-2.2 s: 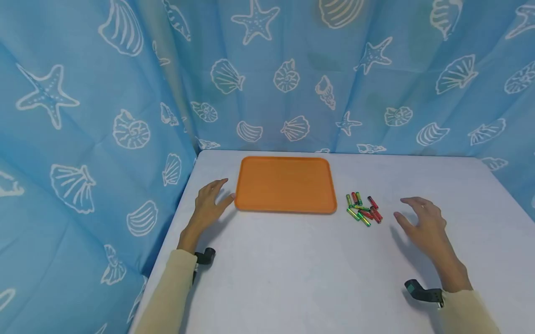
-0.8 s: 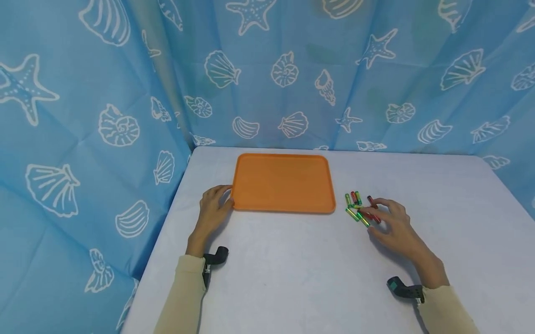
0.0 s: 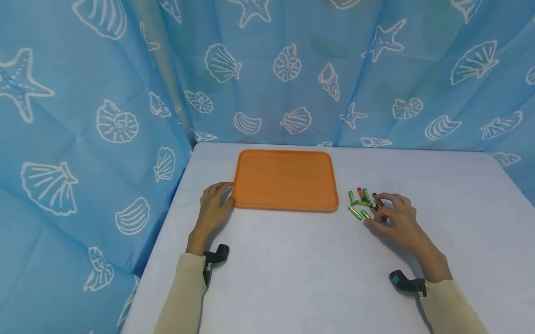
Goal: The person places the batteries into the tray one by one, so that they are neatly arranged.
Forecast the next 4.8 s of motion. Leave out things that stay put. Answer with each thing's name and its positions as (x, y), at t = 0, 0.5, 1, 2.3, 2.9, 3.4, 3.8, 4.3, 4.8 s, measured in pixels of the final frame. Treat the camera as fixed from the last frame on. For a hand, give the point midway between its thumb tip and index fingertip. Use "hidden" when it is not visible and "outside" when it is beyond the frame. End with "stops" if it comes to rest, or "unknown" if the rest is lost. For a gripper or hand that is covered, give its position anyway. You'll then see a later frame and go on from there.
green battery: (366, 215) (367, 218) (368, 218) (370, 212) (352, 201) (334, 194) (323, 188) (314, 184) (302, 179)
right hand: (372, 221) (369, 216) (371, 220) (370, 212) (352, 202) (333, 194) (323, 189) (316, 184) (303, 179)

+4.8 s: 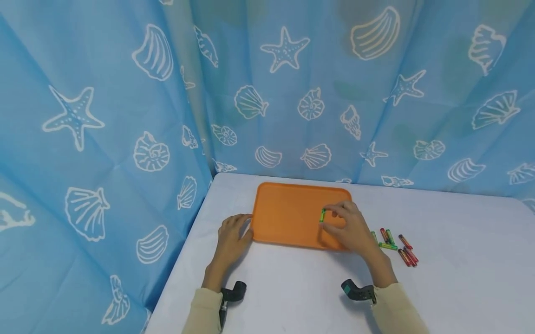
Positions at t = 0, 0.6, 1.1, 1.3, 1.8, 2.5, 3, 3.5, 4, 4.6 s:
green battery: (323, 215) (305, 210) (291, 208) (283, 208) (265, 206) (259, 208) stops
right hand: (324, 215) (307, 211) (292, 209) (285, 208) (267, 206) (261, 208) (278, 201) (357, 225) (381, 252) (379, 256)

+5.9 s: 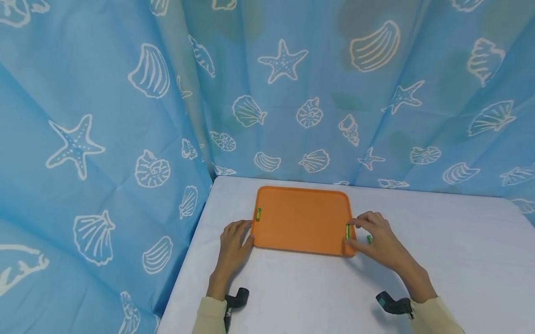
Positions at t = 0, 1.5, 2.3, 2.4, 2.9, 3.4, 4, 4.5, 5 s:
green battery: (348, 232) (287, 215) (270, 213) (269, 212) (265, 213) stops
right hand: (348, 232) (290, 215) (273, 213) (271, 212) (267, 213) (267, 211) (304, 218) (353, 228) (371, 239)

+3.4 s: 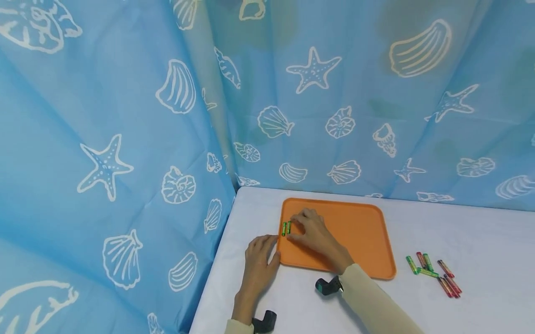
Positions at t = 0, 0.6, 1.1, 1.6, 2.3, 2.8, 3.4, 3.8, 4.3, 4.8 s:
green battery: (412, 264) (412, 264) (412, 264) (412, 264) (411, 262) (387, 249) (361, 238) (349, 235) (336, 233) (321, 230)
right hand: (293, 226) (334, 235) (390, 249) (411, 261) (408, 261) (386, 250) (361, 239) (349, 237) (337, 232) (322, 230)

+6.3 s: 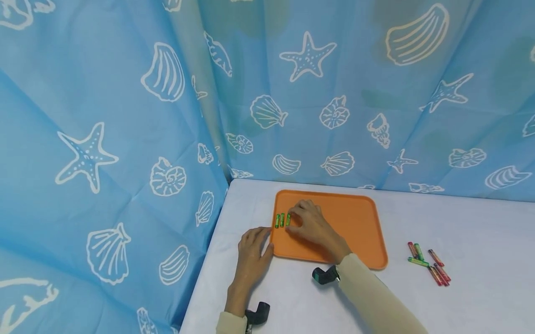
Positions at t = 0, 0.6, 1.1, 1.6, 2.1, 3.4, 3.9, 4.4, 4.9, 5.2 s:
green battery: (419, 251) (419, 251) (419, 251) (419, 251) (419, 251) (419, 251) (420, 253) (404, 246) (373, 240) (355, 236)
right hand: (291, 219) (291, 218) (320, 229) (350, 242) (379, 243) (422, 252) (418, 250) (404, 244) (374, 238) (356, 236)

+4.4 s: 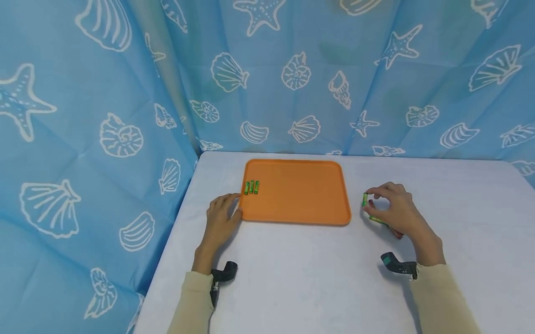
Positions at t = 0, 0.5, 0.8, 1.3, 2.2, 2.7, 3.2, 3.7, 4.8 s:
green battery: (365, 200) (336, 197) (320, 195) (291, 189) (263, 186) stops
right hand: (366, 200) (338, 197) (322, 195) (294, 191) (267, 186) (265, 186) (272, 183) (311, 195) (378, 224)

